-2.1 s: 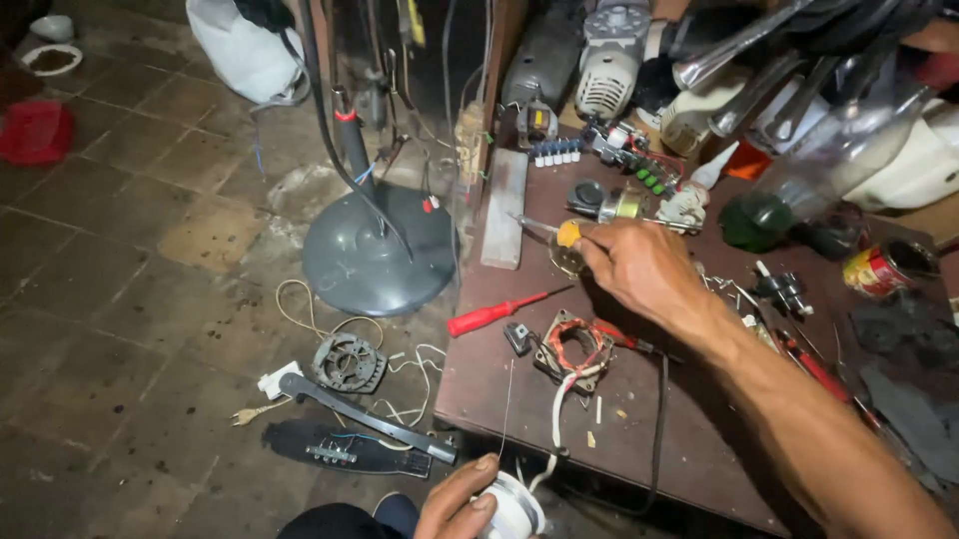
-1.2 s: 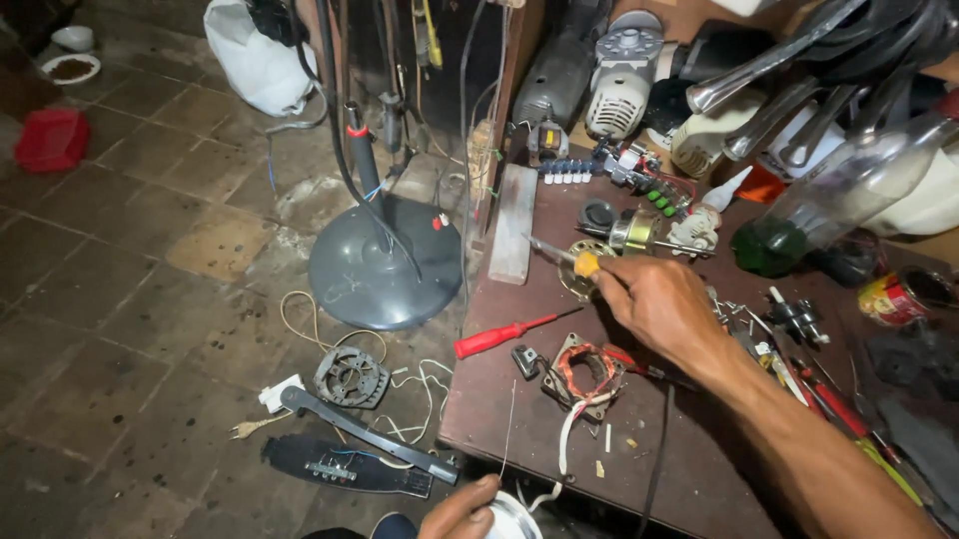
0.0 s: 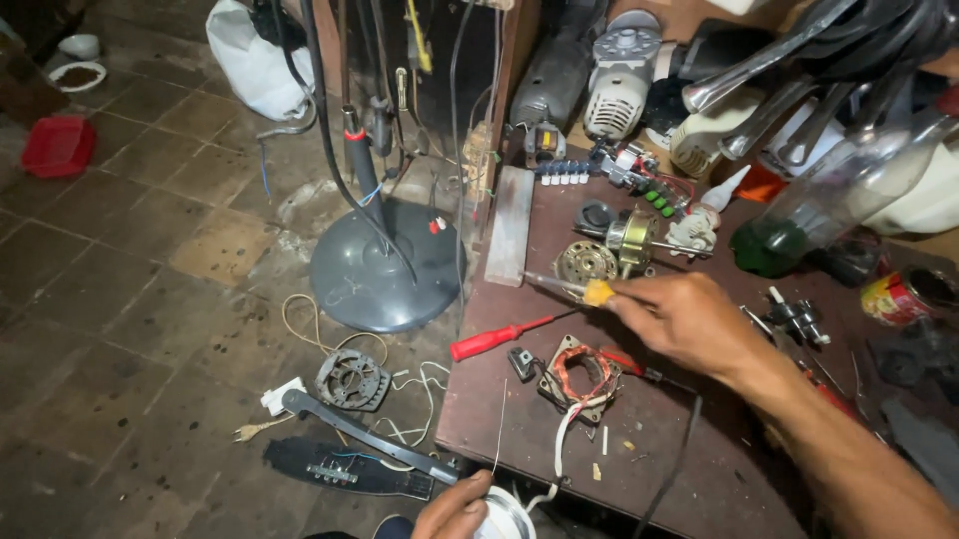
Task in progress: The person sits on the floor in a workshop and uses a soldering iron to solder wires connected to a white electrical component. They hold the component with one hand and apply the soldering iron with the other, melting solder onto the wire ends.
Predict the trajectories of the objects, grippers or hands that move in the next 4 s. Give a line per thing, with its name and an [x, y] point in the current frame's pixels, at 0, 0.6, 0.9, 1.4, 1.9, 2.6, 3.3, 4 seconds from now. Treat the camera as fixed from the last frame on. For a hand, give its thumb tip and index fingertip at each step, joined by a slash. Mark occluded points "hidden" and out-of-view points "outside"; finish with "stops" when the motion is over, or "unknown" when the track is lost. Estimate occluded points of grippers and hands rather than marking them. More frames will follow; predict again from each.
yellow-handled soldering iron: [598, 293] [728, 413] [727, 443] [726, 482] [705, 474] stops
white spool of solder wire: [502, 518] [530, 532] [537, 537] [583, 533] [586, 526] stops
left hand: [482, 519]/[486, 482] outside/[515, 505] outside/[523, 509] outside/[586, 503] [595, 537]/[592, 494] stops
right hand: [615, 300]/[604, 282] [756, 420]/[717, 423] [758, 448]/[729, 460] [751, 504]/[741, 480] [728, 500]/[718, 478] stops

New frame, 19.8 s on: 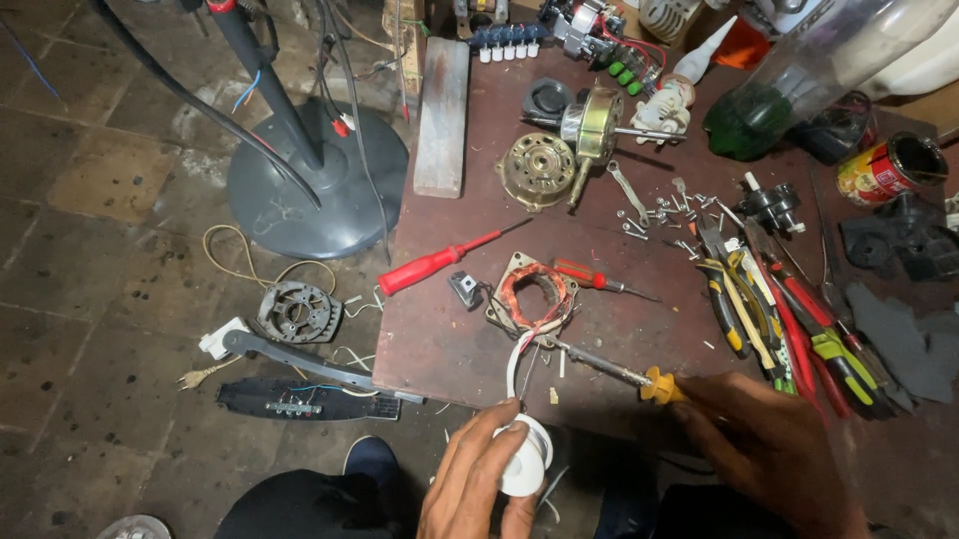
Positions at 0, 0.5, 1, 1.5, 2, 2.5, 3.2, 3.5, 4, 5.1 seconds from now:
yellow-handled soldering iron: [658, 386] [659, 385] [660, 386] [665, 386] [669, 393] [672, 390] [671, 389] [672, 388] [672, 389] [682, 400]
left hand: [533, 469]/[525, 428] [532, 468]/[527, 428] [535, 470]/[526, 429] [535, 467]/[527, 427] [534, 475]/[526, 435] [529, 476]/[520, 437] [525, 472]/[521, 434] [526, 471]/[520, 433] [525, 470]/[520, 431] [538, 500]/[505, 444]
right hand: [683, 421]/[679, 387] [684, 419]/[682, 385] [684, 417]/[684, 389] [693, 420]/[685, 383] [699, 434]/[696, 414] [704, 430]/[699, 392] [699, 427]/[696, 387] [702, 427]/[695, 392] [701, 426]/[697, 387] [705, 431]/[704, 394]

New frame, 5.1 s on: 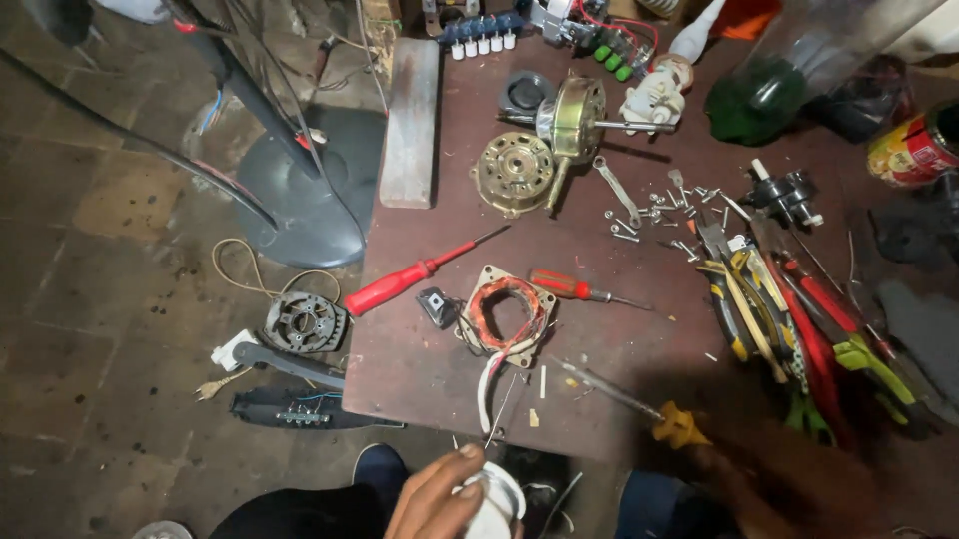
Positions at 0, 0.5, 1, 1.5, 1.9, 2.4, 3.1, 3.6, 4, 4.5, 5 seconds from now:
yellow-handled soldering iron: [674, 425] [660, 419] [655, 416] [655, 416] [658, 416] [656, 418] [661, 422] [654, 420] stops
left hand: [520, 538]/[483, 478] [515, 526]/[463, 476] stops
right hand: [699, 458]/[698, 419] [690, 440]/[684, 419] [680, 439]/[682, 411] [682, 444]/[681, 407] [682, 442]/[681, 412] [683, 443]/[683, 417] [685, 451]/[685, 427] [680, 450]/[677, 417] [676, 445]/[674, 418] [675, 446]/[675, 424] [677, 443]/[675, 415]

